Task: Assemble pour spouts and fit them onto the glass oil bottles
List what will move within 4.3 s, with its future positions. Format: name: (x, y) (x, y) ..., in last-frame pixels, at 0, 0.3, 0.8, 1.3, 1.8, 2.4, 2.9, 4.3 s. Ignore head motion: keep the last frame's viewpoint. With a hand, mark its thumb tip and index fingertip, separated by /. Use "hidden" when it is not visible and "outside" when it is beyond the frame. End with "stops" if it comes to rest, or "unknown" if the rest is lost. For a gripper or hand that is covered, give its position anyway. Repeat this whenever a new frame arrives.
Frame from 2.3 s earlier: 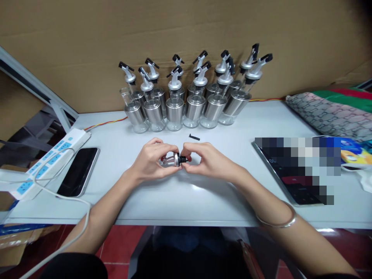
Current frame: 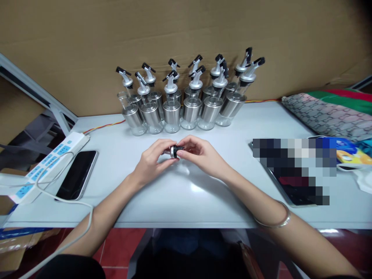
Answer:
right hand: (177, 153)/(178, 148) (178, 156)/(179, 152) (179, 157)/(179, 159) (179, 155)/(177, 159) (181, 152)/(178, 149) (177, 156)/(178, 154) (182, 157)/(178, 158) (186, 153)/(183, 155)

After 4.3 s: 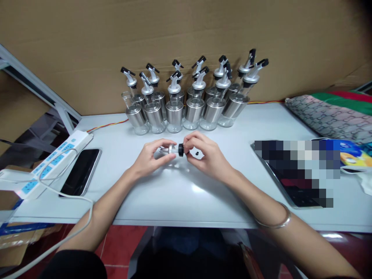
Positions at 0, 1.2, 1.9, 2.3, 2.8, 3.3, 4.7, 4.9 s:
silver pour spout body: (169, 150) (162, 145) (162, 146) (162, 146) (164, 145) (163, 146) hidden hidden
black ribbed rubber stopper: (181, 150) (173, 168) stops
left hand: (176, 155)/(175, 145) (170, 148)/(168, 140) (173, 145)/(170, 145) (174, 147)/(170, 146) (174, 148)/(170, 147) (174, 152)/(170, 143) (172, 152)/(169, 132) (169, 149)/(169, 132)
right hand: (188, 153)/(186, 155) (182, 160)/(175, 160) (181, 157)/(168, 143) (181, 158)/(170, 146) (182, 157)/(172, 143) (183, 158)/(175, 142) (162, 111)/(156, 102) (147, 100)/(147, 87)

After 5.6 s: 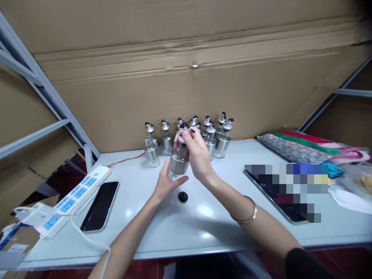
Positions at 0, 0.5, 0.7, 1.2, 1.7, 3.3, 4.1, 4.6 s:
glass oil bottle with steel sleeve: (179, 161) (190, 175) (189, 177) (190, 179) (194, 184) (160, 155) (169, 152) (169, 152)
silver pour spout body: (183, 133) (191, 144) (191, 146) (192, 147) (196, 142) (217, 128) (212, 130) (188, 150)
black spout lever: (183, 126) (191, 136) (192, 138) (190, 139) (192, 134) (227, 120) (219, 122) hidden
left hand: (187, 175)/(177, 160) (200, 192)/(190, 178) (200, 191)/(188, 176) (201, 197)/(192, 181) (203, 207)/(200, 194) (167, 163)/(159, 162) (159, 163)/(144, 154) unknown
right hand: (180, 130)/(180, 134) (179, 137)/(189, 146) (181, 138)/(187, 144) (181, 150)/(189, 146) (181, 151)/(192, 143) (219, 112)/(212, 124) (209, 118)/(209, 125) (183, 153)/(183, 156)

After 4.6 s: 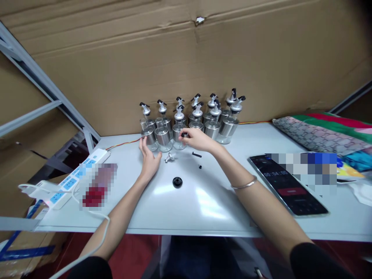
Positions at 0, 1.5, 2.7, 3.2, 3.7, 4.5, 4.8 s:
silver pour spout body: (186, 135) (182, 166) (186, 173) (184, 174) (183, 177) (181, 173) (178, 172)
black spout lever: hidden (187, 159) (192, 166) (188, 169) (189, 170) (189, 165) (187, 165)
right hand: (179, 138)/(180, 141) (184, 167)/(183, 157) (187, 168)/(193, 169) (181, 178)/(189, 170) (183, 175)/(192, 173) (189, 157)/(195, 169) (187, 159)/(194, 172)

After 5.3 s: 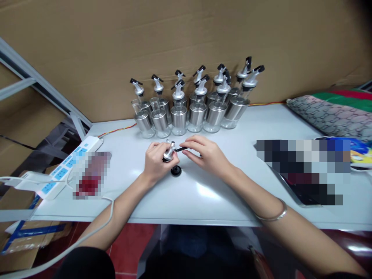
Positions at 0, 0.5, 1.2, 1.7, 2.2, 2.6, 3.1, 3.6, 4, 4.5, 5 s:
silver pour spout body: (169, 153) (170, 152) (175, 157) (177, 158) (177, 158) (177, 158) (172, 150) (175, 152) (177, 155) stops
black spout lever: (181, 149) (184, 147) (205, 140) (195, 141) (195, 141) stops
small black spout cap: (173, 143) (174, 143) (181, 148) (182, 150) (182, 149) (181, 150) (178, 143) (184, 151) (185, 151) (184, 152) hidden
left hand: (173, 151)/(173, 153) (175, 151)/(175, 152) (181, 156)/(180, 156) (183, 158)/(181, 157) (182, 157)/(181, 157) (182, 157)/(180, 156) (175, 151)/(171, 147) (175, 152)/(176, 151) (181, 154)/(184, 150) (181, 154)/(181, 153) (182, 154)/(184, 153)
right hand: (184, 151)/(180, 150) (190, 148)/(185, 149) (208, 142)/(204, 141) (198, 147)/(193, 147) unknown

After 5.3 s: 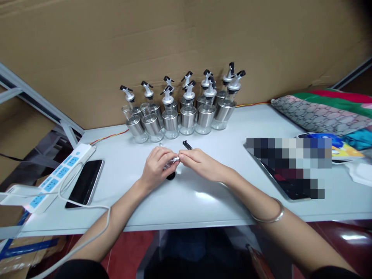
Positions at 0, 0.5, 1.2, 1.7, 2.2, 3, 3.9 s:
silver pour spout body: (172, 161) (171, 162) (168, 161) (168, 160) (167, 160) (164, 155) (175, 147)
black spout lever: (187, 145) (187, 145) (187, 145) (187, 145) (187, 145) (188, 147) (176, 145)
small black spout cap: hidden hidden (189, 146) (194, 152) (197, 160) (199, 166) (199, 166)
left hand: (177, 160)/(177, 158) (177, 161)/(177, 159) (175, 159)/(175, 157) (174, 158)/(174, 157) (174, 158)/(174, 156) (166, 155)/(168, 152) (177, 152)/(175, 142)
right hand: (178, 155)/(188, 166) (177, 156)/(182, 164) (188, 146)/(188, 151) (197, 150)/(194, 154) (195, 157)/(193, 161) (189, 152)/(199, 153) (184, 146)/(198, 149)

